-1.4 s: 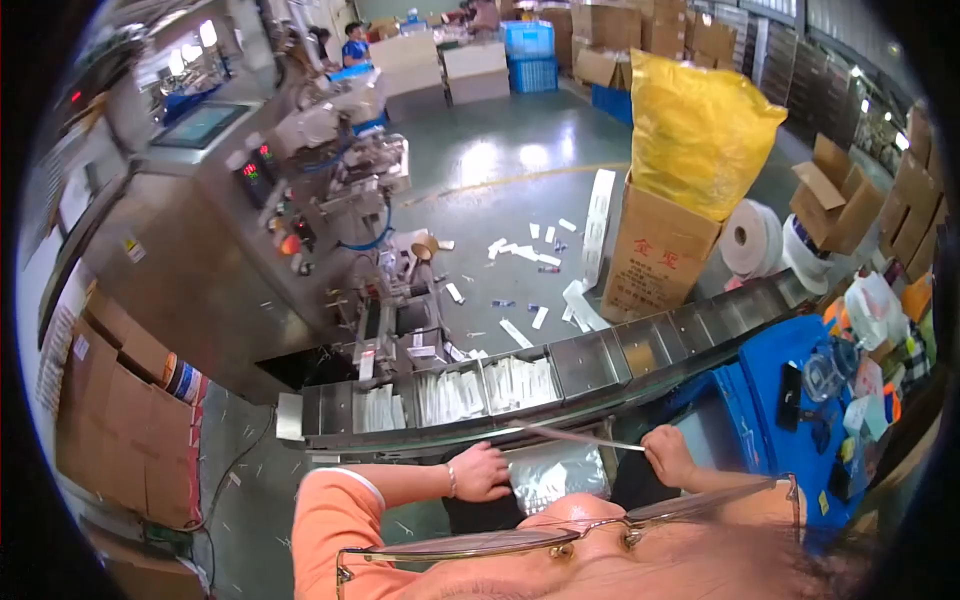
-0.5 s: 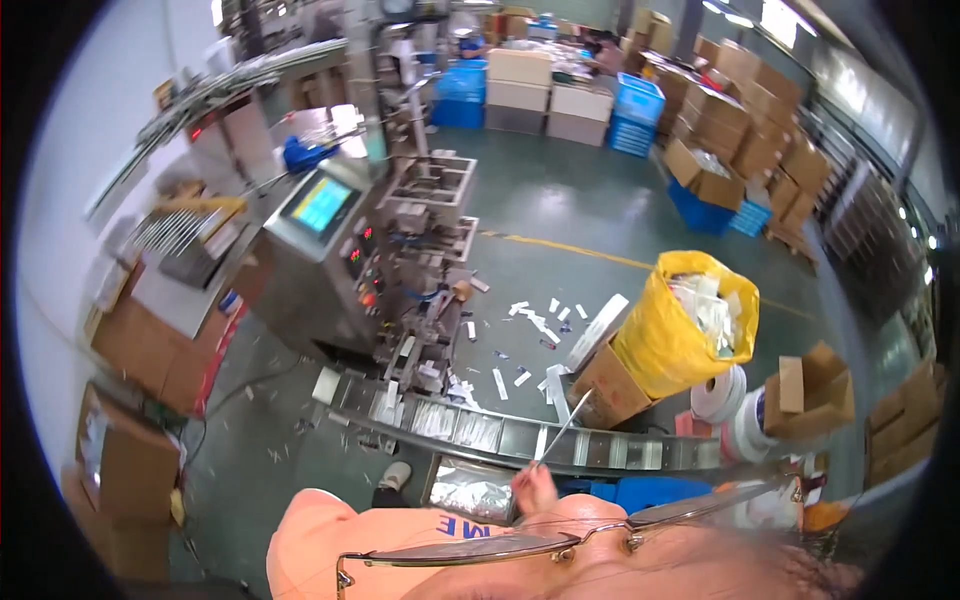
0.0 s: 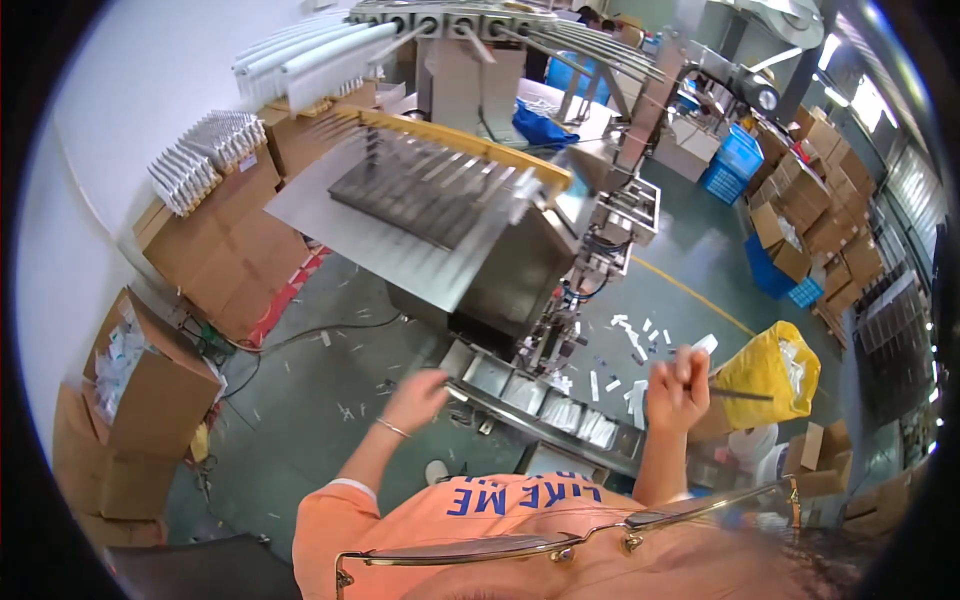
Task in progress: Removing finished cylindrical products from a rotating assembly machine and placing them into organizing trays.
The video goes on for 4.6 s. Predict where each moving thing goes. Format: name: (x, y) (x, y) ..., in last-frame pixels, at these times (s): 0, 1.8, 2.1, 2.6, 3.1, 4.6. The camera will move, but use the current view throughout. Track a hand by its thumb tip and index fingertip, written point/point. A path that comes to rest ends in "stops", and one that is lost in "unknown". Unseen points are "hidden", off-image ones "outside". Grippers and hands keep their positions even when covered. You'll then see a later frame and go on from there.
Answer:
thin metal rod: (720, 391) (397, 384) (370, 278) (400, 289) (449, 275) (413, 202)
bunch of white packets: (523, 190) (523, 190) (523, 190) (523, 190) (523, 190) (385, 207)
left hand: (442, 393)/(445, 376) (202, 274)/(199, 293) (335, 277)/(359, 277) (407, 232)/(407, 249) (508, 200)/(516, 203) (362, 189)/(368, 181)
right hand: (709, 365)/(700, 358) (419, 306)/(425, 295) (358, 336)/(358, 338) (390, 390)/(408, 375) (419, 372)/(430, 349) (453, 220)/(456, 211)

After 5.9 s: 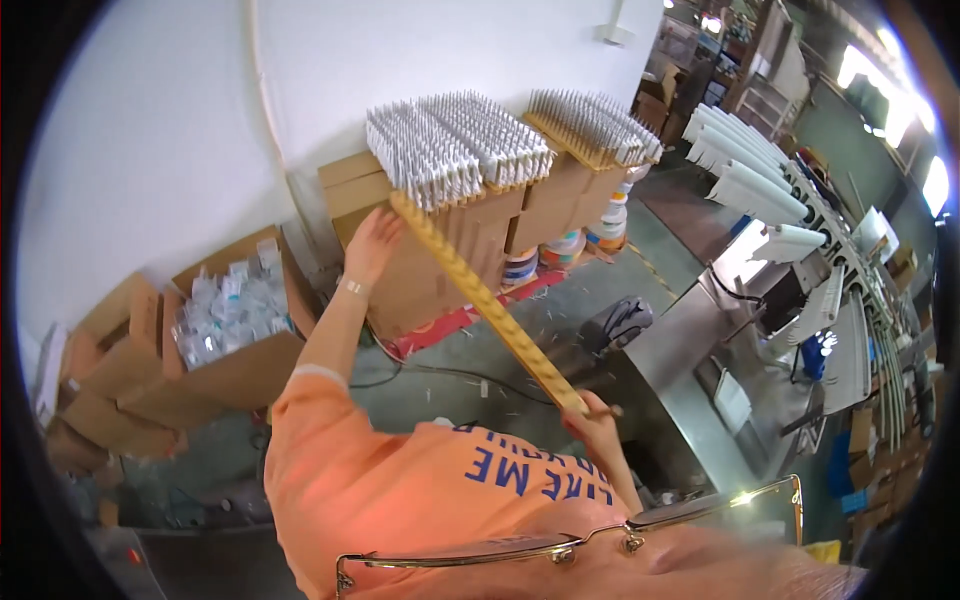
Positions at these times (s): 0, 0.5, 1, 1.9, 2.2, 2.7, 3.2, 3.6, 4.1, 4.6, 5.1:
wooden rack with bare metal pins: (487, 304) (535, 106) (538, 142) (550, 141) stops
wooden pin rack of white packets: (393, 162) (393, 162) (393, 162) (377, 163) (375, 164) (369, 196) (357, 227) (338, 214) (349, 194) (421, 197) (614, 285)
left hand: (375, 219)/(385, 211) (365, 392)/(365, 396) (391, 317)/(392, 321) (413, 210)/(409, 205) (407, 210)/(405, 211) (389, 244)/(386, 244) (345, 270)/(346, 274) (331, 240)/(316, 226) (272, 183)/(271, 175) (334, 112)/(342, 113) (496, 171)/(501, 178)
right hand: (564, 412)/(567, 403) (544, 166)/(545, 168) (564, 179)/(565, 183) (507, 275)/(507, 278) (435, 268)/(433, 275) (399, 240)/(379, 248) (419, 281)/(415, 272) (393, 260)/(394, 251) (415, 229)/(410, 222) (490, 242)/(486, 238) (706, 365)/(708, 346)

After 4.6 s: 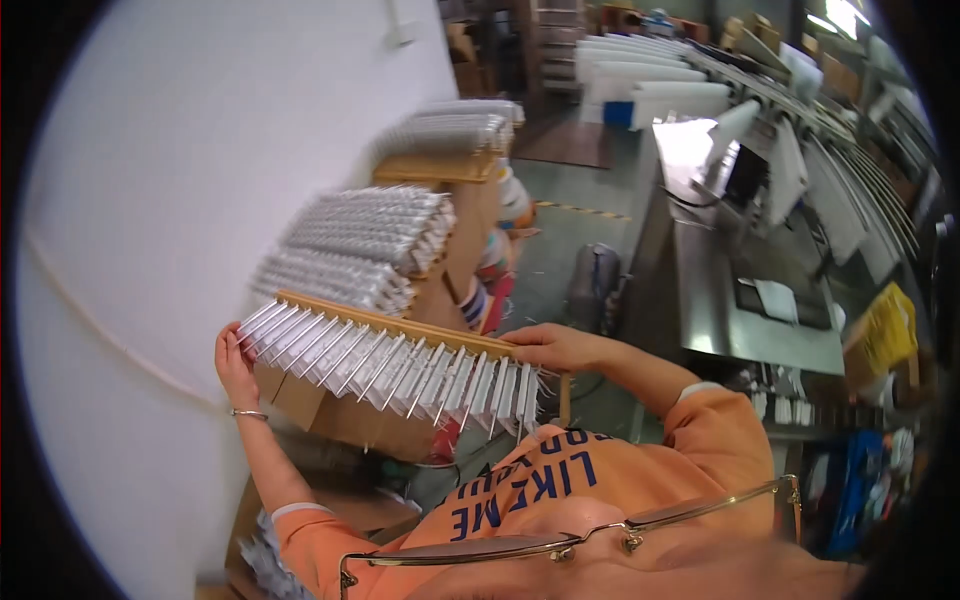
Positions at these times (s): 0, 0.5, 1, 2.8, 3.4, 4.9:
wooden pin rack of white packets: (398, 354) (621, 303) (782, 281) (772, 265) (776, 255) (776, 255)
bunch of white packets: (775, 300) (775, 300) (775, 300) (775, 300) (775, 300) (758, 368)
left hand: (230, 331)/(237, 324) (453, 270)/(462, 272) (701, 265)/(703, 273) (697, 298)/(696, 289) (748, 296)/(750, 282) (729, 290)/(736, 286)
right hand: (517, 354)/(501, 348) (771, 308)/(758, 287) (861, 279)/(859, 275) (840, 305)/(837, 293) (807, 330)/(814, 330) (777, 412)/(782, 397)

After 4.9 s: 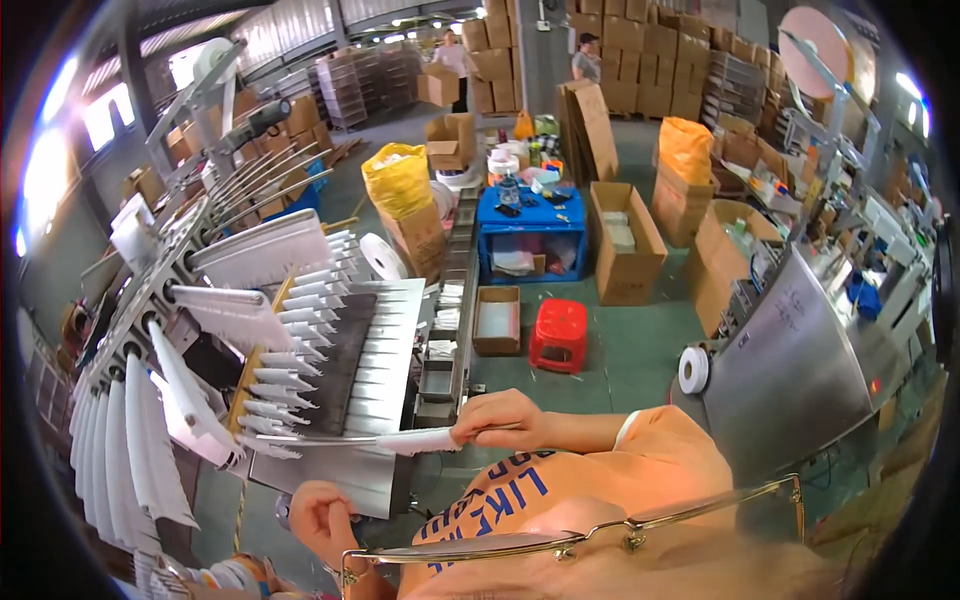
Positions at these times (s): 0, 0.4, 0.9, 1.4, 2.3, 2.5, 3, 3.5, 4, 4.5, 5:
thin metal rod: (393, 439) (386, 463) (404, 466) (400, 466) (388, 449) (386, 447) (392, 426) (358, 450) (344, 456) (359, 437) (385, 425)
bunch of white packets: (417, 441) (423, 468) (441, 473) (441, 477) (432, 461) (430, 458) (425, 440) (386, 480) (324, 462) (337, 463) (378, 439)
left hand: (331, 498)/(326, 493) outside/(315, 587) outside outside (330, 487)/(336, 484) (339, 477)/(344, 475) (330, 478)/(332, 475) (254, 449)/(253, 436) (290, 453)/(288, 439) (294, 448)/(258, 427) (325, 458)/(289, 424)
right hand: (478, 444)/(459, 437) (491, 449)/(473, 446) (505, 461)/(486, 458) (504, 466)/(486, 463) (491, 452)/(475, 455) (488, 450)/(472, 453) (496, 430)/(478, 433) (466, 445)/(451, 448) (410, 459)/(400, 461) (430, 433)/(422, 441) (481, 410)/(471, 408)

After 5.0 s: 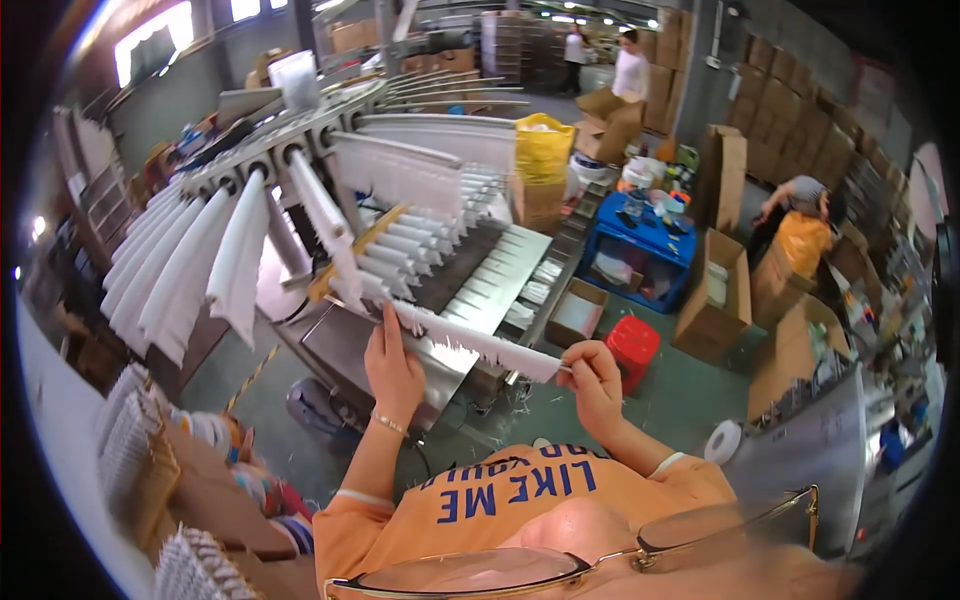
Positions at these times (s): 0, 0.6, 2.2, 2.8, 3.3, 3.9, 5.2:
thin metal rod: (483, 340) (574, 351) (652, 213) (648, 221) (625, 217) (582, 116) (487, 104)
bunch of white packets: (480, 346) (555, 365) (598, 230) (617, 253) (599, 248) (534, 148) (466, 125)
left hand: (400, 350)/(387, 304) (493, 388)/(492, 403) (675, 223)/(678, 217) (587, 199)/(592, 198) (558, 208)/(559, 202) (489, 120)/(494, 95) (434, 369)/(435, 364)
right hand: (576, 363)/(570, 357) (640, 301)/(634, 298) (692, 245)/(692, 240) (705, 237)/(704, 232) (684, 215)/(675, 218) (657, 128)/(640, 127) (553, 93)/(544, 115)

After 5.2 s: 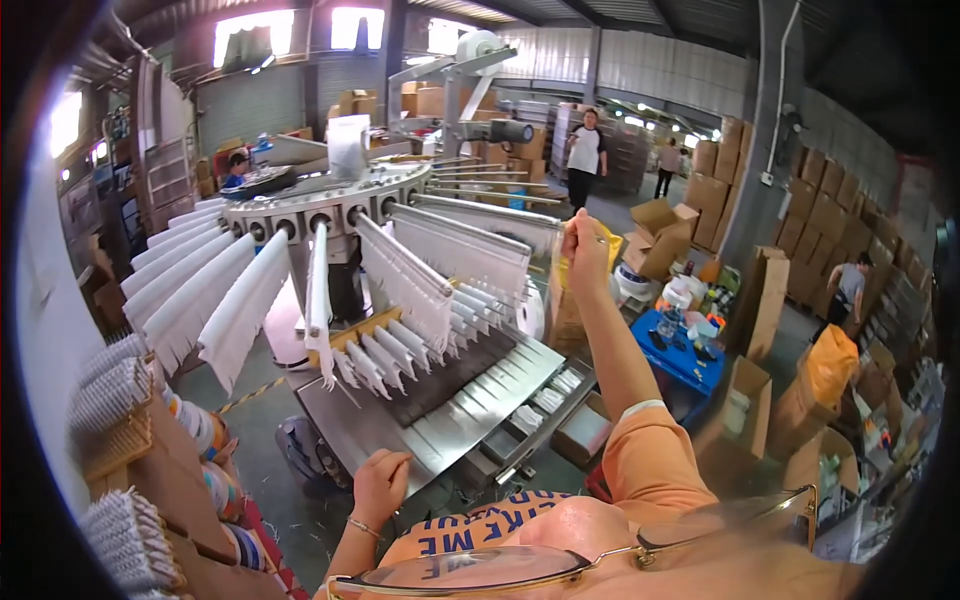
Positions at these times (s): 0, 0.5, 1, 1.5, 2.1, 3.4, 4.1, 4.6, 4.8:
thin metal rod: (518, 214) (520, 218) (625, 253) (526, 433) (449, 398) (468, 446) (464, 438) (460, 423) (450, 413)
bunch of white packets: hidden hidden hidden hidden hidden (439, 434) (453, 440) (443, 416) (429, 403)
left hand: (405, 464)/(408, 459) (399, 465)/(402, 461) (397, 467)/(401, 462) (478, 460)/(494, 428) (458, 422)/(459, 398) (337, 366)/(347, 364) (377, 403)/(387, 391) (352, 349)/(367, 363) (362, 353)/(375, 358)
right hand: (587, 213)/(574, 236) (591, 218)/(578, 239) (716, 271)/(700, 286) (594, 393)/(576, 410) (479, 477)/(473, 465) (524, 486)/(509, 474) (523, 478)/(514, 470) (506, 451)/(496, 445) (496, 446)/(486, 439)

